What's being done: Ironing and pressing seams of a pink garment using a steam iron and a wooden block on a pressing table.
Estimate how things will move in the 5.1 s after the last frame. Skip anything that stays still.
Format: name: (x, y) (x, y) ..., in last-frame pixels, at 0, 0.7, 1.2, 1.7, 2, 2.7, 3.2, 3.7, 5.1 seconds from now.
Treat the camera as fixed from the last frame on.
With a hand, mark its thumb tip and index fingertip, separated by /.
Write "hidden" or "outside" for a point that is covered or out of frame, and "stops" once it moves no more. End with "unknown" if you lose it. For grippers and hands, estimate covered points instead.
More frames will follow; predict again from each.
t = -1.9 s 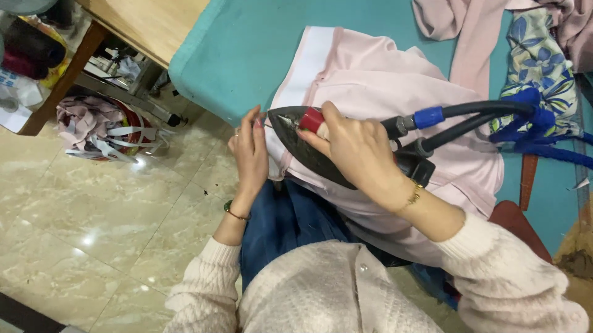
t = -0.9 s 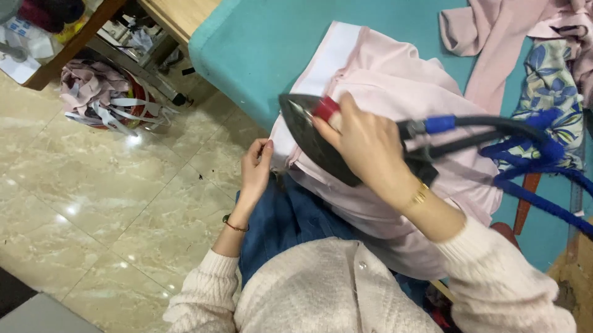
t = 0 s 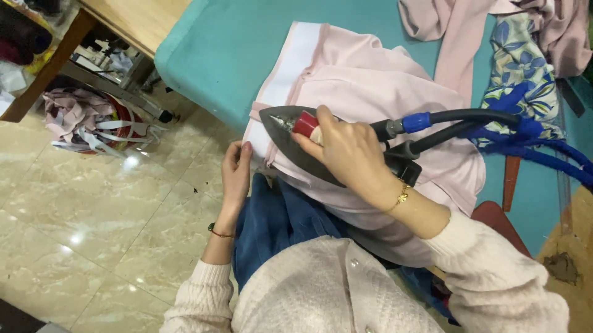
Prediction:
steam iron with red handle: (329, 146) (344, 134) (455, 212) (465, 226) (457, 213) (372, 113) (382, 125) (324, 107) (304, 115)
pink garment with white waistband: (371, 111) (374, 110) (380, 125) (370, 119) (363, 122) (361, 105) (358, 98) stops
left hand: (247, 144)/(253, 146) (246, 139)/(250, 139) (254, 120)/(254, 119) (207, 99)/(200, 94) (326, 127)/(337, 106) (272, 93)/(272, 71) (231, 89)/(239, 78) (242, 124)/(243, 112) (201, 134)/(204, 109)
right hand: (298, 142)/(324, 125) (294, 140)/(323, 121) (413, 215)/(434, 208) (430, 242)/(446, 229) (415, 228)/(434, 218) (315, 150)/(340, 137) (334, 166)/(360, 154) (292, 134)/(318, 126) (265, 123)/(298, 112)

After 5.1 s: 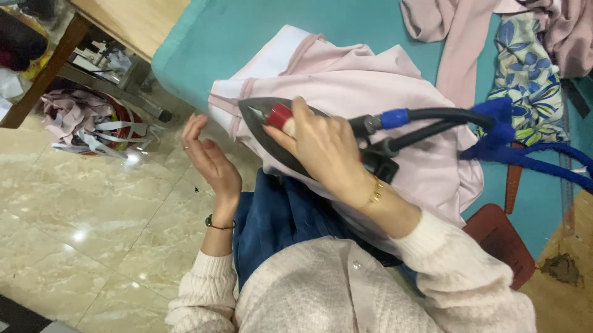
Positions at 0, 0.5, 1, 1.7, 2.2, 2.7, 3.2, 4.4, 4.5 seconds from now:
steam iron with red handle: (308, 139) (423, 206) (524, 280) (543, 316) stops
pink garment with white waistband: (357, 106) (357, 106) (357, 106) (366, 153) (405, 169) (481, 162) (383, 55) (265, 2) (270, 13)
left hand: (202, 144)/(205, 117) (285, 158)/(276, 131) (327, 176)/(326, 149) (240, 141)/(242, 137) (378, 239)/(391, 205) (360, 40)/(380, 40) (249, 13)/outside (146, 63)/(128, 64) (146, 63)/(128, 64)
right hand: (266, 133)/(300, 121) (372, 200)/(396, 184) (531, 256)/(524, 263) (465, 231)/(469, 211) (373, 212)/(378, 200) (421, 122)/(429, 114) (423, 76)/(432, 73) outside outside

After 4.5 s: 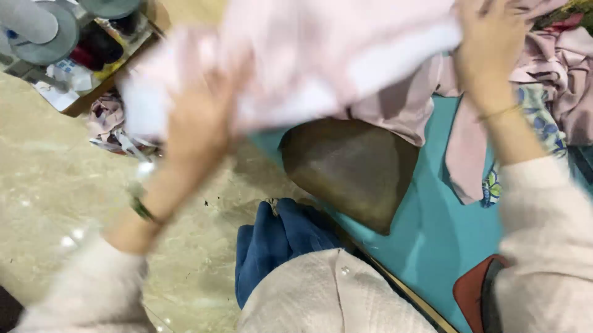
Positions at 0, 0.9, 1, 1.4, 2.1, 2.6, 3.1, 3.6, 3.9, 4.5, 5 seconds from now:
steam iron with red handle: (493, 296) (493, 296) (493, 296) (493, 296) (580, 322) (577, 220) (552, 240) (538, 257) (547, 256) (549, 273) (551, 290)
pink garment with white waistband: (315, 56) (385, 132) (380, 145) (397, 139) (392, 140) (395, 137) (387, 144) (387, 148) (389, 143) stops
left hand: (214, 78)/(204, 76) (359, 230)/(392, 216) (380, 253)/(394, 239) (426, 272)/(423, 248) (393, 268)/(397, 253) (408, 285)/(414, 281) (396, 258)/(399, 229) (399, 262)/(400, 233) (392, 248)/(393, 237) (403, 218)/(406, 213) (417, 230)/(422, 207)
right hand: (469, 41)/(462, 13) (549, 139)/(546, 136) (532, 155)/(531, 142) (432, 250)/(447, 223) (557, 319)/(568, 310) (453, 199)/(470, 199) (471, 230)/(489, 233) (472, 245)/(492, 248) (469, 237)/(488, 240) (473, 260)/(493, 262) (480, 277)/(498, 279)

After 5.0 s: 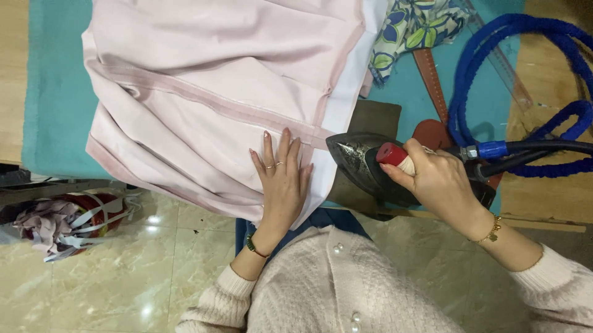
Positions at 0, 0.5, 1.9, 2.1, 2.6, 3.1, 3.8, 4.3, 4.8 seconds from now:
steam iron with red handle: (398, 170) (464, 194) (462, 201) stops
pink garment with white waistband: (222, 102) (222, 102) (227, 113) (224, 105) (216, 85) (211, 109) (225, 109) (243, 116) (237, 112)
dark brown pressing block: (366, 130) (366, 130) (341, 178) (305, 186) (261, 192) (265, 213) (284, 210) (218, 202) (213, 193)
left hand: (310, 164)/(299, 141) (345, 200)/(332, 151) (264, 161)/(241, 140) (235, 118)/(220, 97) (229, 108)/(220, 80) (271, 135)/(257, 94) (283, 219)/(271, 202) (189, 191)/(200, 185) (209, 180)/(157, 168)
right hand: (387, 170)/(408, 157) (468, 173)/(490, 187) (380, 114)/(383, 116) (353, 151)/(359, 144) (333, 117)/(327, 112) (350, 210)/(339, 196) (272, 70)/(280, 63) (368, 167)/(374, 156) (334, 87)/(329, 93)

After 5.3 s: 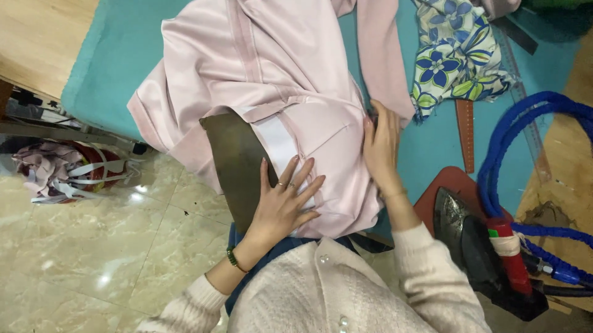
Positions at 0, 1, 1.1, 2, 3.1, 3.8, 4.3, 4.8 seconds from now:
steam iron with red handle: (482, 252) (477, 243) (472, 230) (372, 143) (325, 144) (330, 184) (357, 210) (333, 132)
pink garment with white waistband: (273, 106) (274, 105) (275, 106) (260, 98) stops
dark brown pressing block: (239, 166) (239, 166) (239, 166) (239, 166) (248, 194) (246, 190) stops
left hand: (319, 212)/(325, 177) (361, 190)/(370, 157) (361, 200)/(369, 163) (299, 176)/(286, 149) (263, 129)/(254, 111) (258, 124)/(255, 108) (297, 165)/(297, 144) (297, 167)/(292, 153)
right hand: (368, 119)/(371, 102) (489, 234)/(499, 211) (492, 223)/(498, 199) (365, 152)/(378, 128) (328, 105)/(343, 111) (329, 176)/(350, 168) (353, 202)/(375, 192) (337, 97)/(360, 112)

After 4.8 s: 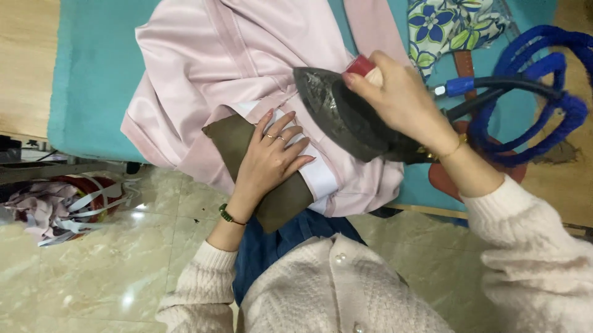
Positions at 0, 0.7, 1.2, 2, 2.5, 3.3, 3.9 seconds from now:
steam iron with red handle: (361, 116) (348, 164) (340, 163) (336, 159) (329, 155) (333, 160) (349, 187)
pink garment with white waistband: (259, 88) (256, 81) (248, 79) (252, 77) (254, 74) (255, 70) (261, 77)
dark brown pressing block: (271, 190) (261, 174) stops
left hand: (315, 156)/(305, 143) (251, 103)/(244, 103) (245, 100)/(245, 103) (263, 102)/(263, 99) (257, 107)/(260, 95) (252, 105)/(259, 91) (248, 102)/(253, 97)
right hand: (346, 75)/(372, 86) (332, 143)/(358, 138) (324, 137)/(350, 138) (316, 139)/(352, 134) (314, 133)/(342, 132) (318, 147)/(344, 138) (335, 192)/(357, 178)

